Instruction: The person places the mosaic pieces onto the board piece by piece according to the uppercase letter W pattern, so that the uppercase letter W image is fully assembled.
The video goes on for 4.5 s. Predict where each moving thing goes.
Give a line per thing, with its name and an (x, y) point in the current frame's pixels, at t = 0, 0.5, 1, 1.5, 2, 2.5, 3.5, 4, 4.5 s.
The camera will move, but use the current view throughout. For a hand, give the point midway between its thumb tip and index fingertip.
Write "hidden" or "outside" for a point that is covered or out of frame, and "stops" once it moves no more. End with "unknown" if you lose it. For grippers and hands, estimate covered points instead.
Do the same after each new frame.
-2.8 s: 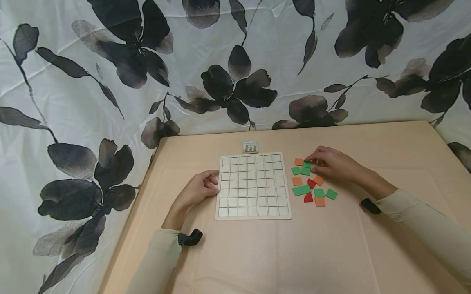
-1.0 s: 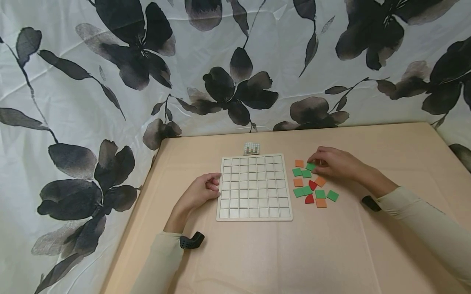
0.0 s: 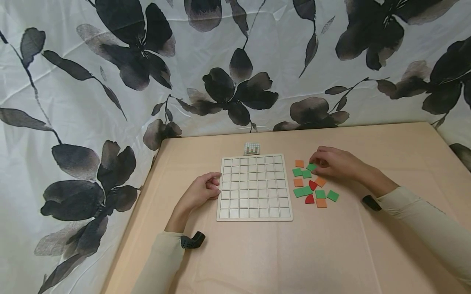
green square mosaic tile: (311, 167) (312, 166) (312, 168) (311, 167) (305, 166) (300, 166) (281, 170) (275, 172) (272, 175)
right hand: (312, 170) (312, 169) (313, 170) (312, 170) (306, 167) (300, 169) (281, 172) (275, 174) (271, 175)

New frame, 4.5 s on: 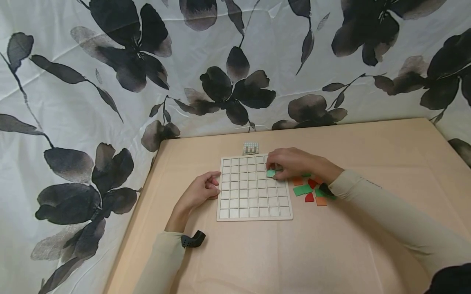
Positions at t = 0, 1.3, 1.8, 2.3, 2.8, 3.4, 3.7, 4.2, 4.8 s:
right hand: (270, 174) (281, 173) (291, 175) (297, 169) (295, 165) (299, 162) (300, 162) stops

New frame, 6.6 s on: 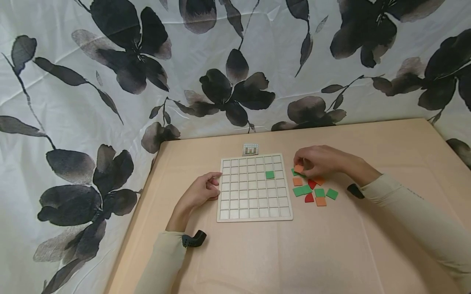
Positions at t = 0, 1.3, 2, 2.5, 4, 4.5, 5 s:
orange square mosaic tile: (299, 168) (285, 175) (277, 178) (274, 181) stops
right hand: (299, 171) (285, 177) (277, 181) (274, 182) (279, 181) (289, 179) (296, 175)

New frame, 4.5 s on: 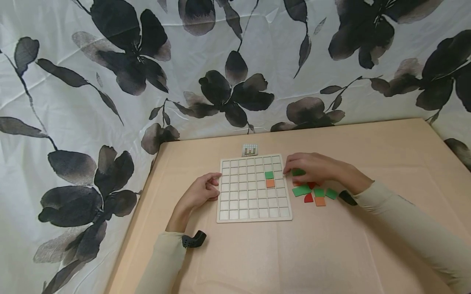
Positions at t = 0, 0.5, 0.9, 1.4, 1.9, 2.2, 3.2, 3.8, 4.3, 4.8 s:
right hand: (288, 180) (295, 176) (295, 174) (294, 176) (295, 177) (296, 177) (297, 174) (296, 173) (294, 175) (289, 178)

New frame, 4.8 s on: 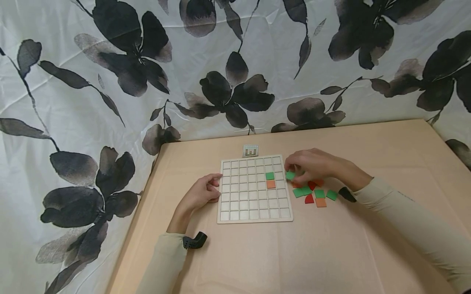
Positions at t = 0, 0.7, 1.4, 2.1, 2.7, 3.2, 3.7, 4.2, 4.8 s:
green square mosaic tile: (290, 176) (283, 182) (277, 188) (274, 192) stops
right hand: (290, 179) (282, 185) (277, 190) (274, 193) (272, 194) (272, 194) (272, 194) (273, 192) (287, 186)

